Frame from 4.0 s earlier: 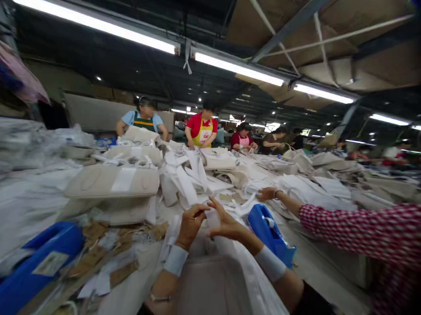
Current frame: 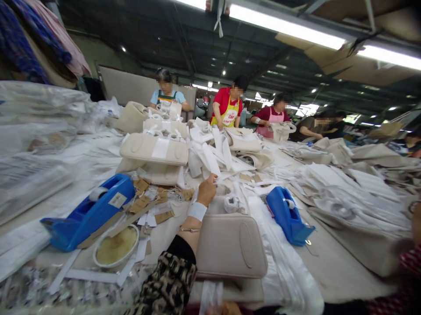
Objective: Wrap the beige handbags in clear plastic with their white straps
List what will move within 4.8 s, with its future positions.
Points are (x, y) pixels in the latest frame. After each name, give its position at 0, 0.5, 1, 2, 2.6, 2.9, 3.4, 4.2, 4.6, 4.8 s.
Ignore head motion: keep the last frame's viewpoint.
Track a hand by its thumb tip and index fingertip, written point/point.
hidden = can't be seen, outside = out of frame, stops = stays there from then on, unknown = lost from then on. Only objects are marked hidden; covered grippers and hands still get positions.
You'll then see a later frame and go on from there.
clear plastic strip: (212, 293) (220, 187) (215, 188) (216, 244) (221, 238) (220, 251) (220, 253) outside (218, 248) (217, 248)
left hand: (214, 186)/(218, 179) (215, 183)/(217, 174) (210, 182)/(212, 173) (226, 197)/(226, 200) (220, 225)/(229, 226) (219, 254)/(231, 247) (218, 257)/(233, 249) (220, 264)/(228, 248) (210, 251)/(222, 243) (205, 246)/(217, 227)

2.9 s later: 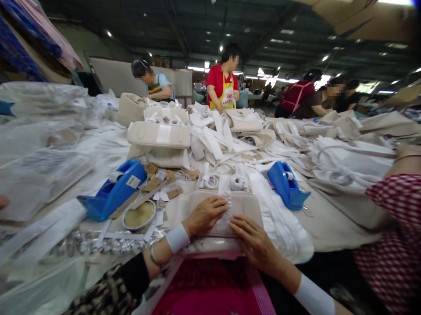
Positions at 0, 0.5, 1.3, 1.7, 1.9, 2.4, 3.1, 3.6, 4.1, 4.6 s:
clear plastic strip: (223, 214) (223, 216) (219, 265) (221, 212) (221, 213) (224, 213) (226, 212) (224, 211) (226, 205) (227, 199)
left hand: (223, 217)/(233, 211) (222, 219)/(234, 211) (224, 225)/(230, 213) (215, 216)/(225, 209) (211, 213)/(219, 197) (221, 220)/(226, 204) (222, 217)/(228, 204) (219, 215)/(230, 202) unknown
right hand: (241, 242)/(228, 230) (240, 255)/(230, 248) outside/(204, 305) (222, 192)/(220, 198) (221, 187)/(222, 192) (222, 188)/(223, 194) (224, 185)/(223, 188) (280, 162)/(277, 161) (295, 176)/(296, 180) (319, 184)/(317, 183)

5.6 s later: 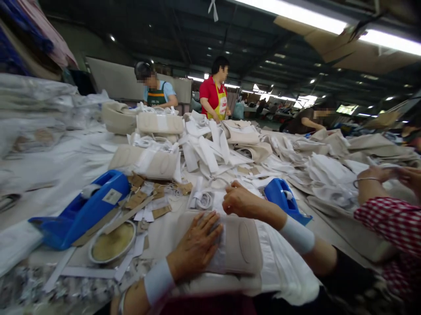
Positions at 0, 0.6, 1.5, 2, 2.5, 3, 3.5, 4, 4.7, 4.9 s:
clear plastic strip: (220, 238) (223, 236) (222, 220) (221, 222) (220, 224) (221, 236) stops
left hand: (215, 246)/(225, 229) (216, 246)/(226, 227) (217, 237)/(227, 226) unknown
right hand: (229, 210)/(230, 215) (220, 206)/(214, 197) (306, 205)/(302, 205) (318, 211)/(315, 210) (317, 230)/(319, 235) (221, 205)/(223, 209) (217, 202)/(218, 206) (214, 204)/(217, 204) (219, 200)/(221, 202) (217, 202)/(219, 207)

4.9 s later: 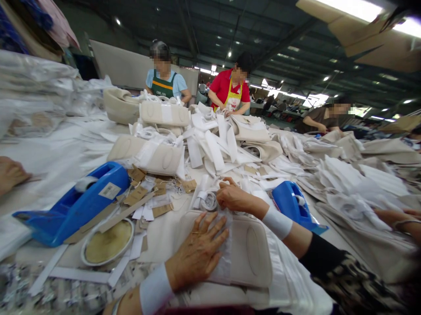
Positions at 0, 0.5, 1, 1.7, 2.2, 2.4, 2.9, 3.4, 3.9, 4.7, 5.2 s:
beige handbag: (222, 249) (222, 249) (222, 249) (226, 235) (224, 248) (226, 253) (237, 226) (247, 217) (234, 230) hidden hidden
clear plastic strip: (226, 243) (227, 243) (226, 246) (223, 227) (222, 239) (223, 246) hidden hidden hidden hidden hidden
white foam strip: hidden hidden hidden hidden hidden hidden hidden hidden hidden (229, 143) (237, 178)
left hand: (217, 254)/(232, 233) (219, 252)/(233, 233) (219, 254)/(234, 234) (198, 212)/(187, 198) (198, 219)/(189, 203) (194, 223)/(182, 200) unknown
right hand: (222, 203)/(225, 209) (220, 206)/(219, 190) (231, 215)/(218, 217) (253, 226)/(250, 210) (254, 225)/(250, 211) (253, 224)/(249, 209) (247, 231)/(247, 217) (246, 235)/(245, 222) (246, 229)/(244, 217) (234, 142)/(235, 137) (255, 189)/(247, 179)

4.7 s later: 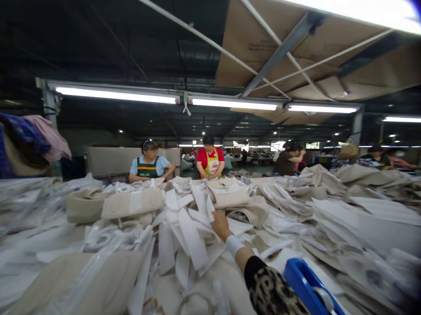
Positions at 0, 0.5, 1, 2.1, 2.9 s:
white foam strip: (205, 223) (216, 296) outside (225, 305) outside
right hand: (211, 220)/(210, 213) outside/(232, 291) outside outside outside

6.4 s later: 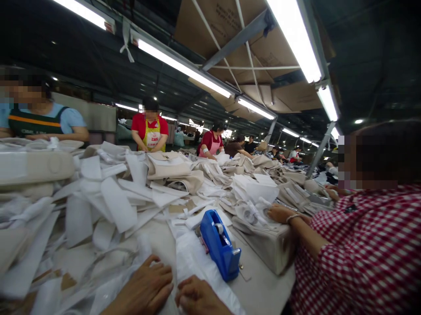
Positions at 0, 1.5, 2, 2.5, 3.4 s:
beige handbag: (148, 293) outside outside outside outside
left hand: (172, 280)/(169, 296) (175, 290)/(163, 298) unknown

